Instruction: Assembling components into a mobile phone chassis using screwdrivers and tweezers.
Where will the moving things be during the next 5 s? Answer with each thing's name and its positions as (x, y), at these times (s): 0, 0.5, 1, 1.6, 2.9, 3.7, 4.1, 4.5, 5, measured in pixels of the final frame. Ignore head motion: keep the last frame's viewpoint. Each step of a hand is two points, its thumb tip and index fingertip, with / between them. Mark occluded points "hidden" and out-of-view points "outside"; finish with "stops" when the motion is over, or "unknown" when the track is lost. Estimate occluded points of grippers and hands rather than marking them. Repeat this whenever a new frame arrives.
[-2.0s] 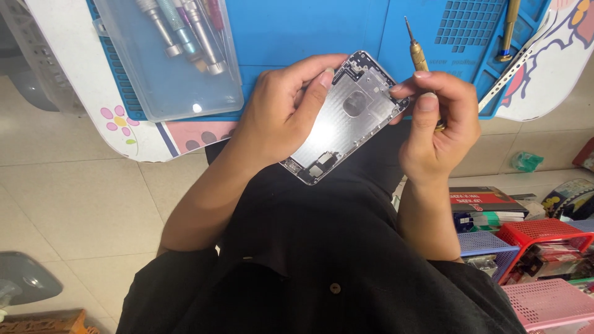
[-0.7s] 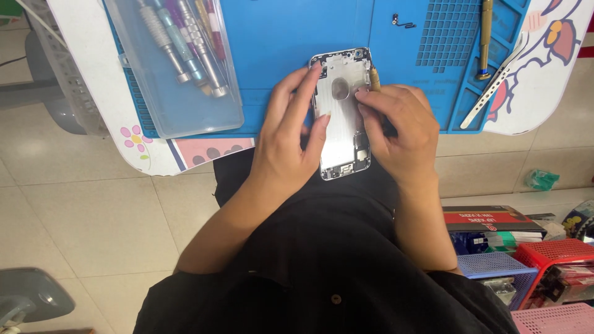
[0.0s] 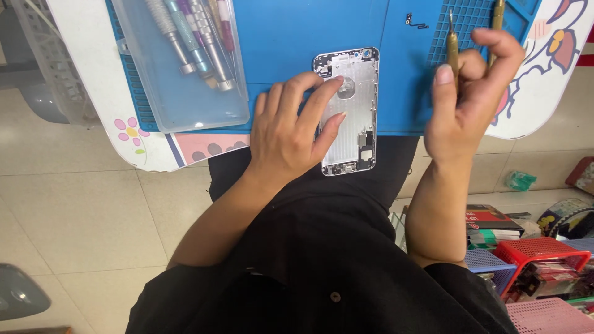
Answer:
gold screwdriver with black ring: (453, 58) (439, 19) (444, 19) (356, 56) (355, 89) (355, 84) (352, 83) (363, 82) (453, 43)
small black flex bracket: (415, 22) (410, 24) (413, 30) (331, 66) hidden hidden hidden (337, 63) (344, 66)
left hand: (342, 113)/(337, 78) (341, 116)/(330, 75) (332, 111)/(319, 69) (325, 104)/(312, 65) (330, 105)/(325, 65) (329, 102)/(324, 65) (335, 101)/(324, 61) (318, 98)/(320, 62) (325, 100)/(327, 60)
right hand: (442, 65)/(472, 49) (427, 23)/(429, 20) (426, 28)/(430, 28) (349, 60)/(353, 54) (361, 88)/(343, 66) (354, 86)/(344, 63) (349, 85)/(342, 63) (361, 80)/(352, 61) (428, 55)/(457, 48)

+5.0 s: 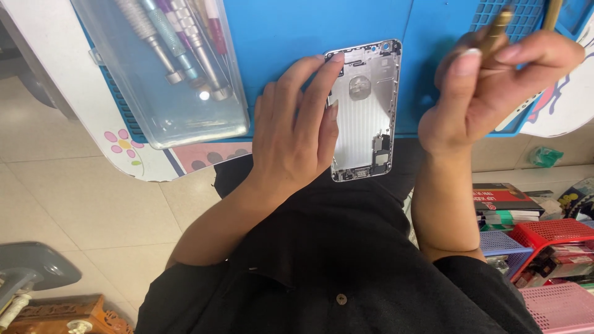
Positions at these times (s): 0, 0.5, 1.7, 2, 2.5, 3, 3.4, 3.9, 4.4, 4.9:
silver phone chassis: (363, 109) (369, 115) (366, 120) (368, 121) (360, 126) (359, 118) stops
gold screwdriver with black ring: (493, 37) (500, 59) (501, 55) (501, 54) (499, 59) (447, 88) (446, 87) (438, 90) (437, 94) (438, 95)
small black flex bracket: (353, 64) (358, 65) (356, 70) (357, 70) (349, 76) stops
left hand: (331, 105)/(332, 60) (345, 95)/(337, 41) (341, 86)/(345, 53) (341, 86)/(348, 52) (345, 104)/(344, 61) (364, 110)/(344, 73) (368, 112)/(352, 90) (367, 109)/(354, 96) (365, 110)/(353, 103) (364, 110)/(350, 104)
right hand: (458, 52)/(497, 43) (502, 69)/(501, 52) (507, 58)/(486, 56) (506, 56)/(488, 55) (516, 62)/(504, 54) (461, 76)/(455, 79) (460, 69)/(447, 78) (452, 73)/(442, 80) (449, 83)/(436, 83) (447, 84)/(436, 83)

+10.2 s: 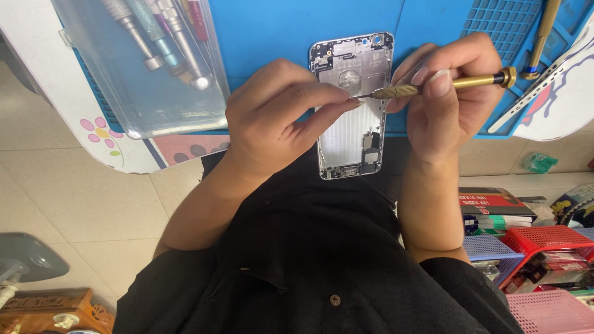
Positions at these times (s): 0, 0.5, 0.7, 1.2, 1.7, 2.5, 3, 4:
silver phone chassis: (351, 106) (351, 106) (351, 106) (351, 106) (349, 107) (392, 106) (393, 93) (393, 92)
gold screwdriver with black ring: (434, 86) (444, 81) (455, 58) (414, 76) (422, 114) (409, 110) (401, 110) (395, 106)
left hand: (358, 106)/(341, 95) (353, 99)/(343, 74) (326, 83)/(327, 50) (333, 114)/(350, 99) (317, 153)/(334, 135) (376, 159)/(381, 145) (354, 130)/(343, 85) (356, 127)/(345, 81)
right hand: (441, 75)/(430, 76) (454, 69)/(439, 71) (485, 61)/(457, 46) (411, 72)/(423, 58) (415, 109)/(422, 102) (402, 98)/(408, 89) (392, 101)/(401, 103) (387, 98)/(397, 101)

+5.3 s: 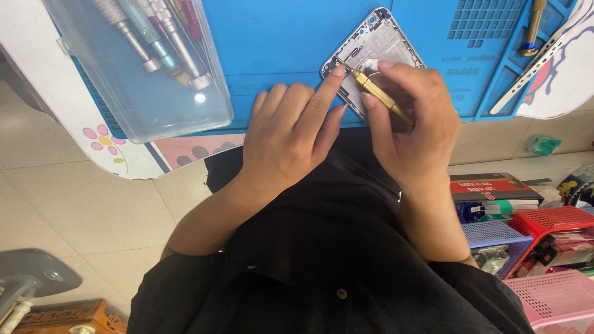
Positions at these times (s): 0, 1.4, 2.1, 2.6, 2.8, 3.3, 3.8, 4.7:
gold screwdriver with black ring: (381, 95) (376, 98) (379, 92) (378, 94) (376, 93) (374, 93) (369, 89) (390, 85)
right hand: (369, 93)/(388, 68) (362, 92)/(381, 74) (363, 90)/(388, 67) (363, 87)/(386, 68) (363, 86)/(383, 69) (363, 83)/(383, 65) (360, 80)/(376, 64) (382, 80)/(404, 64)

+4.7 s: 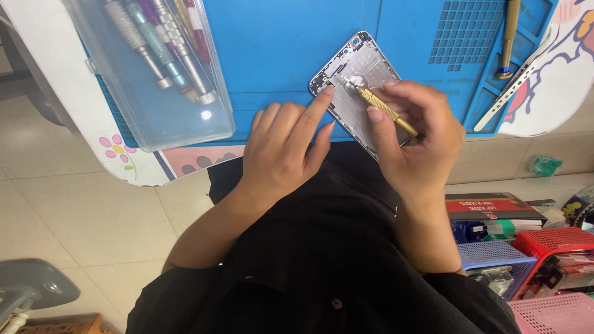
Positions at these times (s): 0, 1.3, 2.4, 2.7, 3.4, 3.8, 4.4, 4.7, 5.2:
silver phone chassis: (368, 98) (375, 108) (375, 108) (375, 108) (369, 118) (356, 111) stops
gold screwdriver with black ring: (382, 109) (448, 66) stops
gold screwdriver with blue ring: (511, 24) (511, 26) (521, 18) (503, 39) (456, 102) (408, 143) (402, 149) stops
left hand: (330, 122)/(330, 88) (324, 126)/(332, 107) (326, 127)/(332, 110) (326, 127)/(331, 111) (337, 130)/(325, 93) (347, 162)/(333, 143) (340, 164)/(327, 154) (340, 163)/(329, 156) (339, 166)/(330, 158)
right hand: (375, 105)/(394, 91) (503, 59)/(527, 28) (555, 48)/(535, 6) (539, 44)/(505, 24) (469, 100)/(457, 96) (432, 140)/(412, 139) (426, 148)/(412, 143) (423, 148)/(411, 144) (422, 140)/(408, 141)

